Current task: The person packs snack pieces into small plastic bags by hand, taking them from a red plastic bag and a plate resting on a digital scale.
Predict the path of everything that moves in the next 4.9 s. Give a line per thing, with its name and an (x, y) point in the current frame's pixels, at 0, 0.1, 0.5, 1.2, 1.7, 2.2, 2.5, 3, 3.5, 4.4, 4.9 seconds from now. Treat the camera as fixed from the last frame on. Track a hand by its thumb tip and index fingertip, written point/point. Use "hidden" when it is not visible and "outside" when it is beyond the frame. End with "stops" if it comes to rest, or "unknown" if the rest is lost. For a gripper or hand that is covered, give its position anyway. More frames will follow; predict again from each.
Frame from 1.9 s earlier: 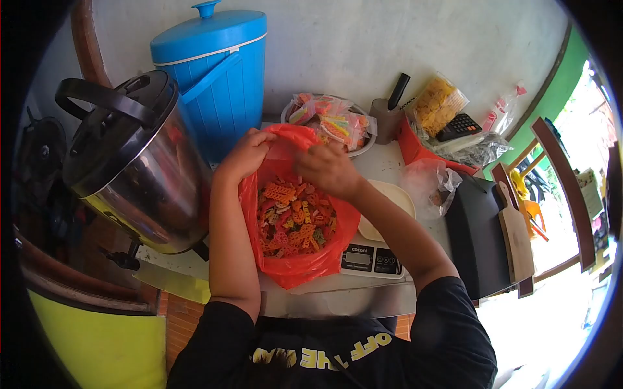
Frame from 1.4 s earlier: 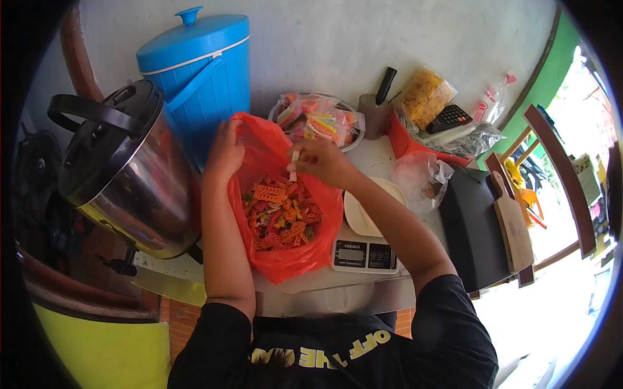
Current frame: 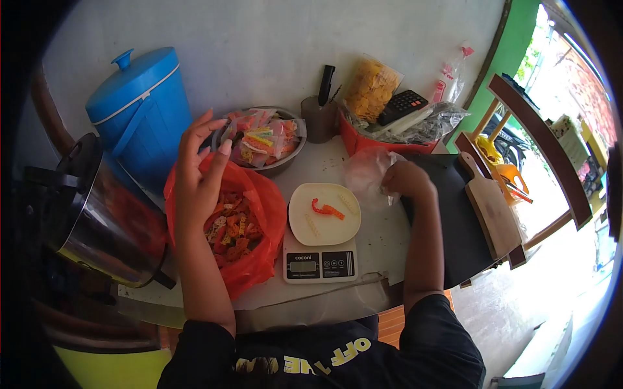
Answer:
small clear plastic bag: hidden hidden (367, 168) (326, 167) (299, 165) (268, 148) (269, 152) (273, 164) (285, 173) (290, 182) (277, 172)
white snack stick: (347, 203) (347, 203) (347, 203) (347, 203) (347, 203) (347, 203) (347, 203) (338, 183) (324, 152) (295, 188) (280, 180)
left hand: (226, 142)/(219, 123) (235, 145)/(229, 125) (248, 150)/(241, 127) (308, 186)/(302, 151) (291, 168)/(287, 154) (264, 156)/(269, 138) (263, 157)/(260, 143) (273, 163)/(268, 159) (288, 180)/(281, 167) (289, 167)/(289, 167) (278, 166)/(271, 151)
right hand: (388, 189)/(386, 182) (378, 192)/(378, 186) (381, 175)/(375, 173) (354, 169)/(353, 149) (316, 193)/(314, 152) (384, 178)/(381, 165) (372, 169)/(374, 157) (334, 204)/(331, 191) (343, 156)/(342, 147) (314, 190)/(312, 174) (318, 207)/(312, 197)

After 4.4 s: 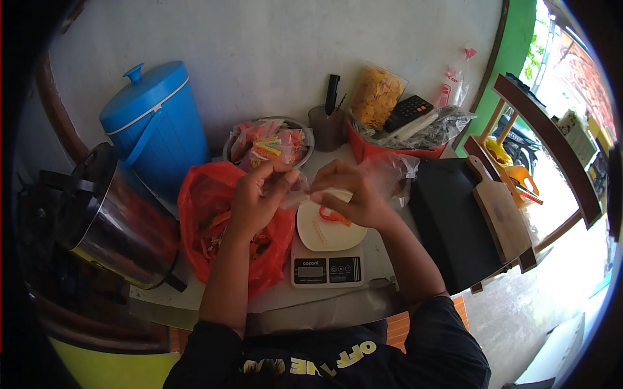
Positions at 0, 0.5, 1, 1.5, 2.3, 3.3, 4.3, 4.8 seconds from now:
small clear plastic bag: (294, 189) (282, 179) (296, 186) (295, 189) (297, 200) (297, 199) (298, 213) (304, 211)
white snack stick: (300, 194) (286, 187) hidden hidden (297, 213) hidden (292, 227) (299, 222)
curved red snack piece: (325, 213) (318, 207) (320, 176) (316, 184) (312, 191) (308, 191) (316, 194) (324, 188)
left hand: (293, 174)/(293, 175) (283, 174)/(276, 160) (298, 186)/(290, 165) (299, 188)/(292, 168) (297, 183)/(295, 182) (299, 179)/(295, 176) (312, 190)/(308, 176) (318, 192)/(318, 182)
right hand: (317, 196)/(315, 181) (324, 214)/(318, 204) (325, 182)/(326, 159) (325, 194)/(326, 176) (323, 198)/(317, 178) (321, 197)/(327, 186) (331, 194)/(334, 184) (329, 192)/(343, 186)

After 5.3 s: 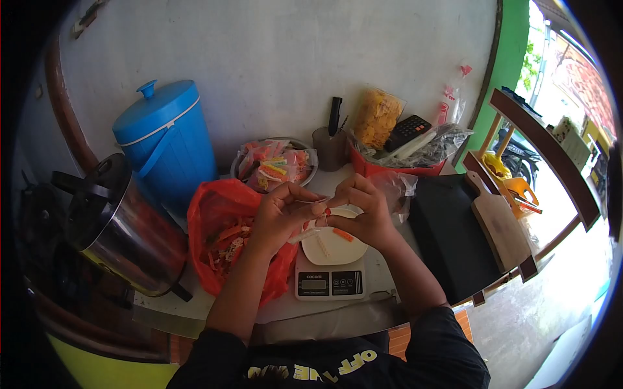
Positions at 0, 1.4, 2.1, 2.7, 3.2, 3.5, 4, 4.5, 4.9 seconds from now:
small clear plastic bag: (309, 222) (312, 209) (299, 201) (306, 208) (309, 208) (310, 210) (316, 211) (314, 216) (311, 210)
white snack stick: (303, 234) hidden (295, 212) hidden hidden hidden hidden hidden hidden
curved red snack piece: (317, 216) hidden (304, 201) (317, 208) (314, 212) (312, 212) (319, 215) (317, 219) (309, 210)
orange snack stick: (343, 234) (343, 234) (337, 212) (331, 189) (322, 200) (318, 202) (326, 203) (319, 208) (305, 206)
left hand: (318, 206)/(313, 197) (318, 205)/(317, 205) (297, 193)/(295, 182) (311, 202)/(308, 188) (309, 194)/(311, 192) (306, 192)/(306, 190) (314, 198)/(313, 197) stops
right hand: (327, 219)/(328, 202) (341, 210)/(336, 207) (331, 215)/(322, 200) (336, 195)/(336, 179) (330, 203)/(335, 195) (333, 208)/(338, 199) (339, 207)/(345, 197) (326, 213)/(328, 204) (326, 217)/(329, 209)

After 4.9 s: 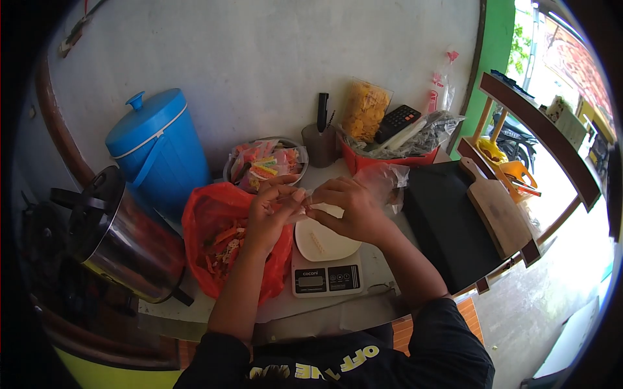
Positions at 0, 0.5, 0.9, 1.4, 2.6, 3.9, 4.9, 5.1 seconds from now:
small clear plastic bag: (299, 206) (279, 198) (285, 204) (293, 207) (304, 206) (304, 200) (252, 149) (250, 157)
white snack stick: hidden (279, 211) (282, 216) (290, 219) hidden hidden hidden hidden
curved red snack piece: (297, 207) (287, 197) (288, 204) (301, 206) (310, 209) (306, 209) hidden hidden
orange snack stick: (291, 203) (275, 202) (278, 210) (287, 213) hidden hidden hidden hidden
white snack stick: (316, 243) (317, 212) (318, 186) (321, 178) (304, 198) hidden hidden hidden
left hand: (298, 194)/(300, 193) (273, 181)/(273, 179) (285, 189)/(282, 180) (294, 195)/(288, 182) (300, 194)/(297, 182) (302, 194)/(301, 192) (188, 174)/(184, 156) (164, 179)/(160, 159)
right hand: (313, 212)/(316, 204) (316, 244)/(313, 230) (322, 198)/(318, 185) (330, 176)/(333, 160) (313, 195)/(317, 188) (316, 195)/(316, 183) (279, 145)/(279, 141) (269, 159)/(269, 152)

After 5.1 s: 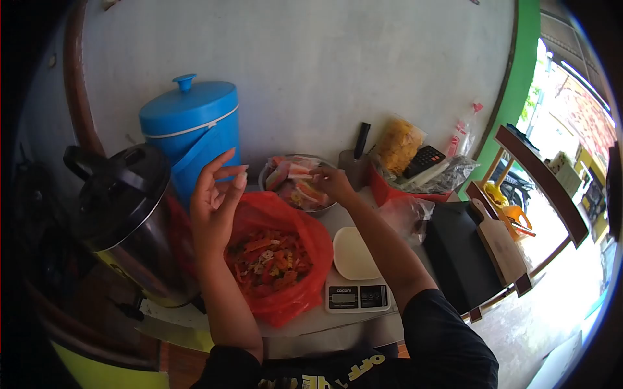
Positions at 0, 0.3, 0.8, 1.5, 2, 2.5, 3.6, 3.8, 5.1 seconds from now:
orange ridged snack stick: hidden hidden hidden hidden hidden hidden (347, 240) (338, 253) (338, 253)
right hand: (313, 176)/(312, 170) (307, 178)/(305, 169) (277, 238)/(277, 233) (283, 226)/(283, 218) (289, 235)/(283, 230) (357, 227)/(349, 226) (362, 238)/(352, 234) (327, 247)/(314, 235) (295, 247)/(282, 234)

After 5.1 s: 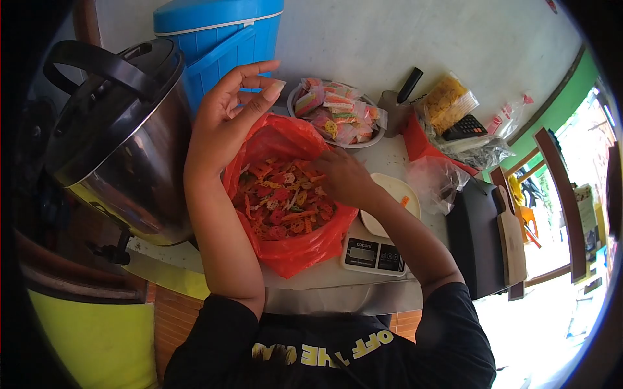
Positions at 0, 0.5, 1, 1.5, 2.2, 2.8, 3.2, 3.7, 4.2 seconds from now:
left hand: (280, 88)/(277, 66) (284, 92)/(281, 70) (286, 93)/(282, 71) (287, 95)/(284, 73) (290, 97)/(287, 75) (288, 98)/(287, 75) (291, 101)/(287, 77) (296, 101)/(294, 81) (294, 103)/(292, 81)
right hand: (321, 186)/(309, 168) (311, 178)/(301, 168) (309, 205)/(298, 197) (307, 198)/(302, 189) (393, 187)/(386, 177) (343, 222)/(325, 208) (333, 242)/(317, 221) (328, 247)/(329, 230) (318, 210)/(313, 199)

